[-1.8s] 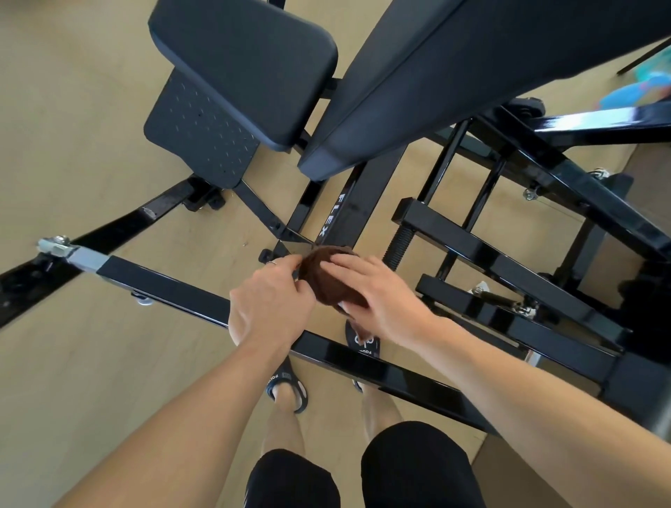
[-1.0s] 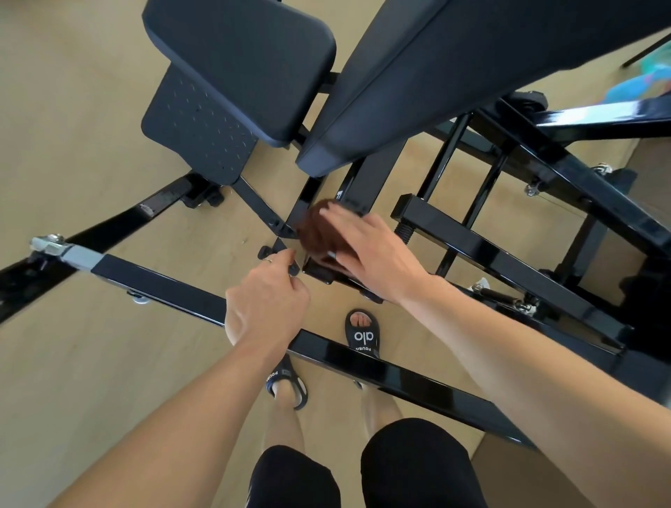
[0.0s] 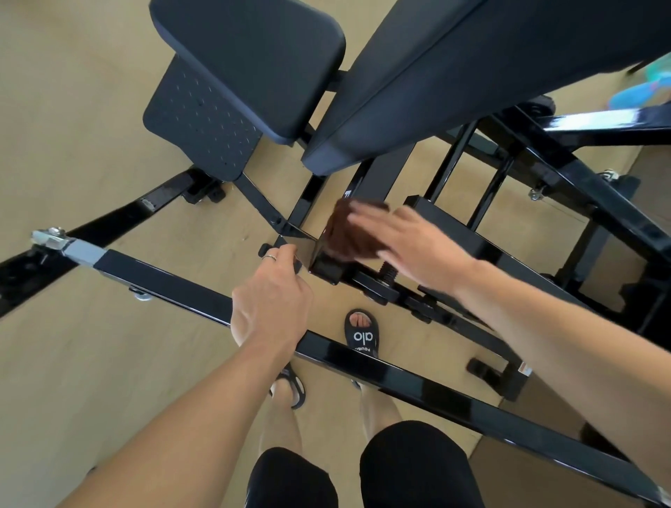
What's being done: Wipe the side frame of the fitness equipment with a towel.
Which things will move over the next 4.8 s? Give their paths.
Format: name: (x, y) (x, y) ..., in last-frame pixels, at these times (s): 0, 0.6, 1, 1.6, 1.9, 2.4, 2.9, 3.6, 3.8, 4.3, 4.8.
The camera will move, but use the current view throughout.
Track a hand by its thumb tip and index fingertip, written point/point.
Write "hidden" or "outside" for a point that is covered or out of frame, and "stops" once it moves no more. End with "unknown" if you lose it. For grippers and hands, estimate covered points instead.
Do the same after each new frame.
brown towel: (349, 230) (320, 271) (336, 218) (317, 257) (328, 263) (237, 393) (222, 390) (286, 262) (302, 258) (292, 249) (293, 248)
left hand: (280, 270)/(288, 247) (285, 266)/(292, 243) (277, 268)/(289, 247) (286, 262)/(289, 248) (283, 255)/(293, 235) (240, 358)/(262, 330) (228, 381)/(225, 361) (289, 260)/(287, 246) (302, 257)/(303, 239) (290, 243)/(294, 228) (294, 242)/(298, 228)
right hand: (377, 250)/(353, 213) (340, 297)/(312, 259) (351, 257)/(341, 210) (325, 283)/(309, 244) (331, 261)/(329, 227) (248, 388)/(247, 343) (270, 381)/(264, 373) (315, 262)/(342, 245) (311, 258)/(340, 246) (326, 261)/(341, 250) (323, 264)/(339, 250)

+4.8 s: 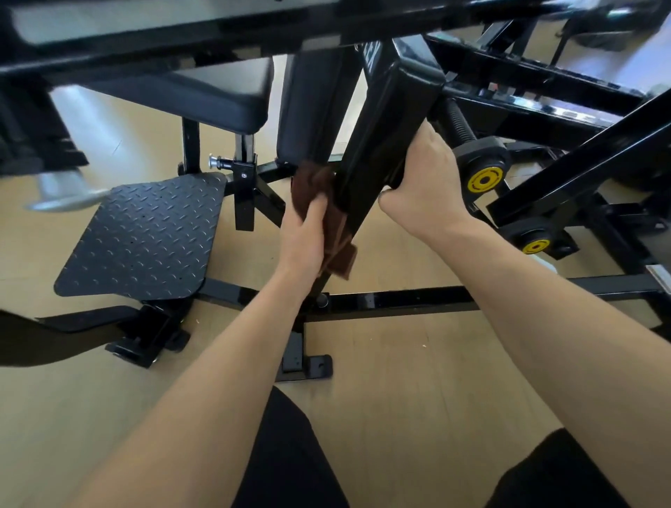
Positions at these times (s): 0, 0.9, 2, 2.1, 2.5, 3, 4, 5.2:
brown towel: (326, 219) (321, 261) (304, 274) (301, 281) (299, 289) (293, 313) (292, 329) (277, 312)
left hand: (325, 192)/(320, 184) (314, 228)/(308, 215) (302, 250)/(300, 240) (298, 259)/(297, 249) (294, 261)/(293, 253) (286, 291)/(281, 280) (288, 294)/(281, 286) (281, 295)/(278, 285)
right hand: (383, 191)/(392, 145) (388, 178)/(404, 124) (311, 250)/(327, 235) (311, 250)/(328, 236) (313, 252)/(328, 231) (315, 249)/(327, 236) (271, 307)/(278, 301) (283, 290)/(292, 287)

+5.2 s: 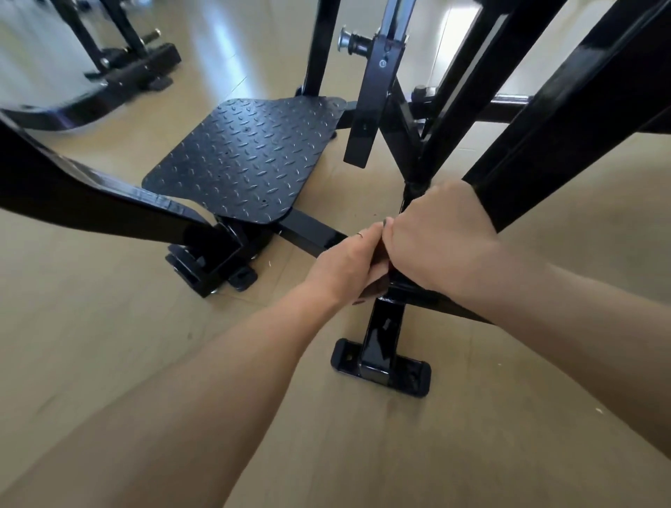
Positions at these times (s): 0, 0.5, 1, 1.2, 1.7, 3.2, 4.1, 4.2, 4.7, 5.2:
brown towel: (375, 274) (346, 240) (311, 215) (360, 240) (338, 227) (403, 349) (399, 331) (398, 335) (393, 332) (399, 333)
left hand: (390, 250)/(387, 235) (347, 234)/(343, 210) (307, 209)/(302, 189) (355, 246)/(359, 218) (337, 236)/(337, 207) (401, 350)/(401, 317) (398, 310)/(387, 294) (396, 319)/(387, 302) (390, 311)/(377, 298) (397, 308)/(382, 296)
right hand: (403, 236)/(420, 234) (397, 250)/(410, 244) (383, 243)/(411, 251) (377, 243)/(413, 250) (380, 243)/(406, 244) (453, 322)/(465, 274) (460, 299)/(447, 273) (457, 292)/(445, 273) (454, 310)/(449, 270) (464, 319)/(460, 263)

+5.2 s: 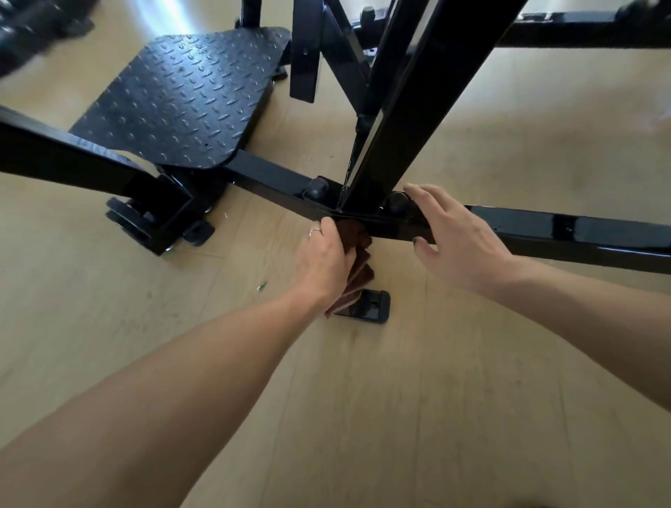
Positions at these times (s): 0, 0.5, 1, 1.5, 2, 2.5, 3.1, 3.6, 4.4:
brown towel: (354, 264) (396, 307) (469, 208) (426, 179) (583, 204) (428, 188) (549, 191) (661, 206) (601, 218)
left hand: (350, 240)/(336, 230) (407, 282)/(400, 272) (441, 179)/(436, 181) (433, 118)/(399, 113) (428, 119)/(395, 115) (425, 119)/(391, 118) (422, 122)/(397, 117) (423, 120)/(401, 112) (424, 122)/(395, 116)
right hand: (413, 241)/(407, 185) (460, 268)/(449, 226) (483, 182)/(482, 176) (412, 192)/(425, 166) (576, 211)/(589, 196) (427, 199)/(432, 181) (539, 201)/(545, 191) (648, 220)/(664, 204) (594, 233)/(603, 211)

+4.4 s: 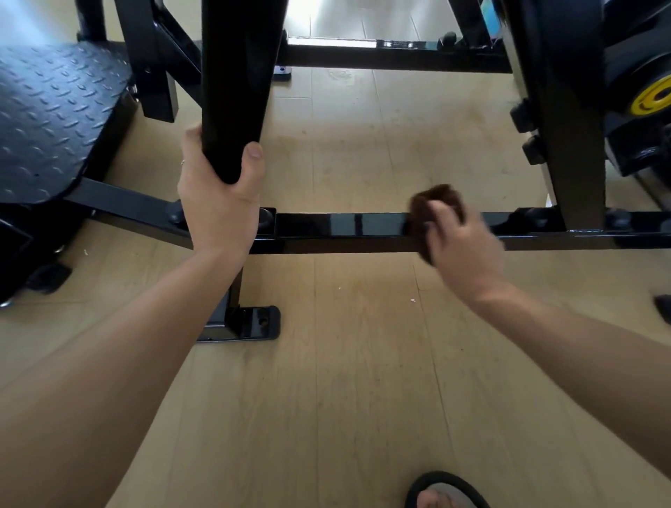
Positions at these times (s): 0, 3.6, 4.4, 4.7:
brown towel: (431, 213) (294, 200) (330, 183) (346, 41)
left hand: (248, 142)/(225, 136) (235, 241)/(180, 182) (277, 106)/(214, 71) outside/(270, 19)
right hand: (428, 225)/(433, 206) (292, 204)/(282, 208) (290, 150)/(276, 146) outside

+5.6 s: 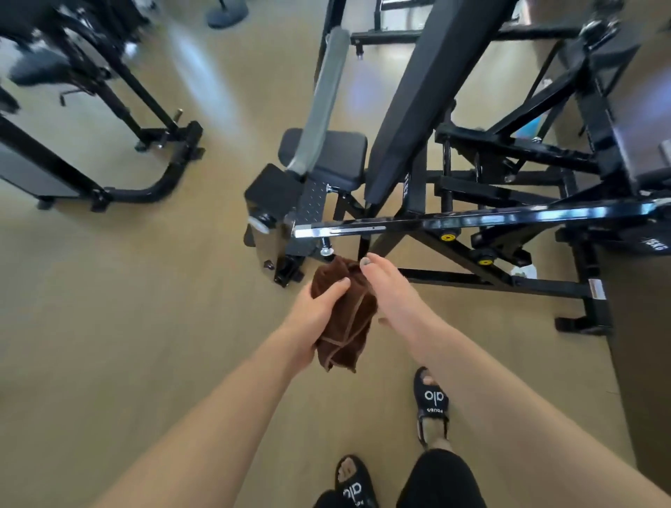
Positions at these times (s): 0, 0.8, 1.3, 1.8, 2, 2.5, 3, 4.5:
brown towel: (344, 312) (254, 190) (271, 200) (274, 216) (264, 170) (271, 213) (258, 215) (267, 254)
left hand: (350, 279)/(345, 280) (263, 163)/(272, 167) (280, 178)/(283, 183) (278, 199)/(281, 206) (274, 157)/(279, 159) (277, 195)/(281, 205) (265, 195)/(273, 200) (267, 247)/(269, 251)
right hand: (365, 256)/(362, 249) (262, 150)/(249, 171) (272, 161)/(271, 173) (277, 165)/(276, 173) (275, 159)/(289, 153) (273, 159)/(278, 161) (278, 163)/(283, 160) (270, 265)/(275, 241)

